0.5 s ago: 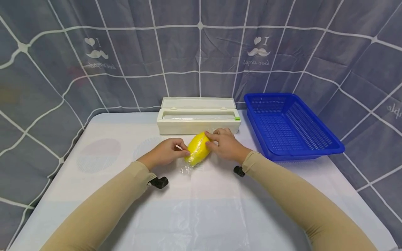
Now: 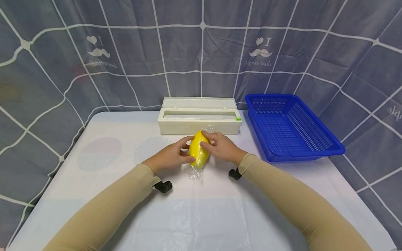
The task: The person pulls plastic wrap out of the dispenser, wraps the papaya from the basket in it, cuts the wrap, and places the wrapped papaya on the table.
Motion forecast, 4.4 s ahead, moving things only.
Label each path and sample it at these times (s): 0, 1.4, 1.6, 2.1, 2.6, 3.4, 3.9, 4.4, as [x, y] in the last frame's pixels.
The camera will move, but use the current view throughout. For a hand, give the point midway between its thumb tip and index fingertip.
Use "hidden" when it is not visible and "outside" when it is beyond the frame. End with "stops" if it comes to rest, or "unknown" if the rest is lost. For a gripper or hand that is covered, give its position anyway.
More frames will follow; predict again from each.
left hand: [193, 148] [192, 173] [193, 177] [192, 178] [192, 176] [195, 173] [196, 164] [197, 158]
right hand: [199, 138] [199, 141] [199, 141] [198, 140] [198, 140] [197, 140] [197, 141] [199, 148]

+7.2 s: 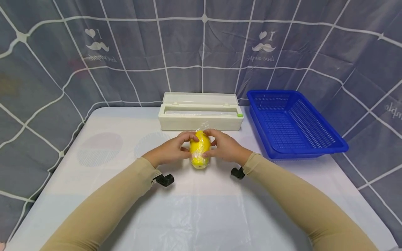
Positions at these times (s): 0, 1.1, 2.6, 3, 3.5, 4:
left hand: [193, 149] [197, 146] [197, 146] [197, 145] [201, 145] [204, 146]

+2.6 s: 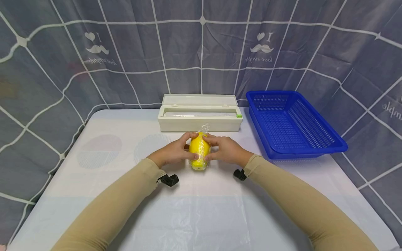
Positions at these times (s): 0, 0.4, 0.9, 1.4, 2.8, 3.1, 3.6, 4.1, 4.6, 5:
yellow papaya in plastic wrap: [200, 151] [199, 152] [200, 152] [202, 152] [208, 153] stops
left hand: [197, 147] [196, 146] [201, 146] [203, 147] [203, 155] [205, 152] [203, 152] [200, 153] [195, 166] [200, 169]
right hand: [201, 148] [201, 148] [205, 142] [204, 141] [211, 144] [212, 146] [213, 149] [211, 148] [211, 146] [213, 146]

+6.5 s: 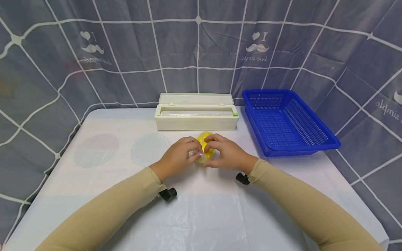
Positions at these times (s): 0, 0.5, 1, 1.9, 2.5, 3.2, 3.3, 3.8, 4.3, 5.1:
left hand: [199, 156] [200, 150] [197, 142] [205, 150] [201, 146] [202, 143] [202, 143] [202, 137] [204, 136] [202, 141]
right hand: [204, 160] [205, 153] [205, 150] [206, 146] [203, 142] stops

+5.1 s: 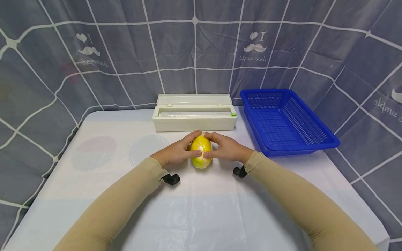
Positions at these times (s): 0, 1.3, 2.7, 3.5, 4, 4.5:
yellow papaya in plastic wrap: [201, 151] [199, 152] [197, 153] [193, 153] [195, 153] [191, 154]
left hand: [200, 141] [196, 143] [190, 147] [186, 151] stops
right hand: [201, 145] [199, 144] [199, 154] [196, 158] stops

